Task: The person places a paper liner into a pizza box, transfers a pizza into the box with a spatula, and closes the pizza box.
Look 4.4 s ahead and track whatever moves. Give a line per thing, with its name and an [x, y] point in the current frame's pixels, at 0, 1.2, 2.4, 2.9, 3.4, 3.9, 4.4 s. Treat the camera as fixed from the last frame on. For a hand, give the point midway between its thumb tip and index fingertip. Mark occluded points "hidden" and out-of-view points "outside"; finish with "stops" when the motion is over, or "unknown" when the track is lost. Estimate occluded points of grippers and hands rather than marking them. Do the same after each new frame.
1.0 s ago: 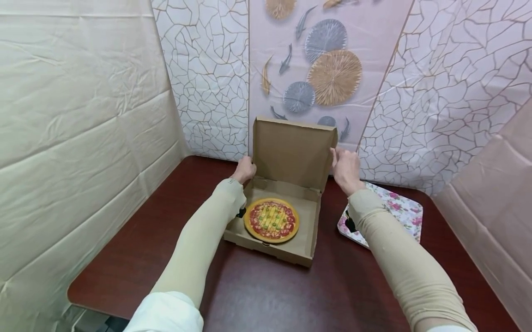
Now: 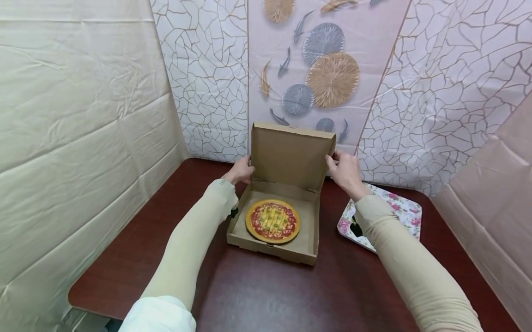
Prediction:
cardboard pizza box: [283, 196] [281, 201] [288, 199] [289, 202] [288, 206] stops
left hand: [259, 161] [257, 174] [262, 168] [259, 169] [258, 173] [262, 177] [263, 179]
right hand: [333, 156] [327, 170] [333, 176] [335, 179] [330, 174] [328, 185] [326, 194]

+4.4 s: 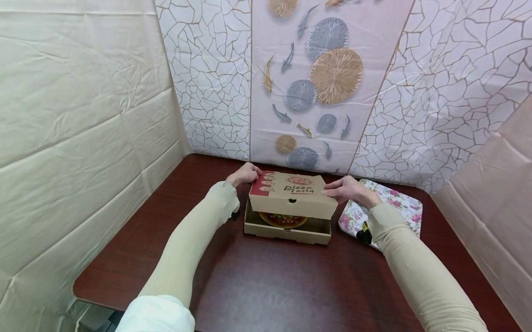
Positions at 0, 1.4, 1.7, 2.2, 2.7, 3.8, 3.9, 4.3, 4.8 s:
left hand: [265, 175] [268, 180] [272, 184] [274, 202] [273, 199] stops
right hand: [328, 190] [326, 197] [323, 201] [325, 207] [326, 204] [324, 207] stops

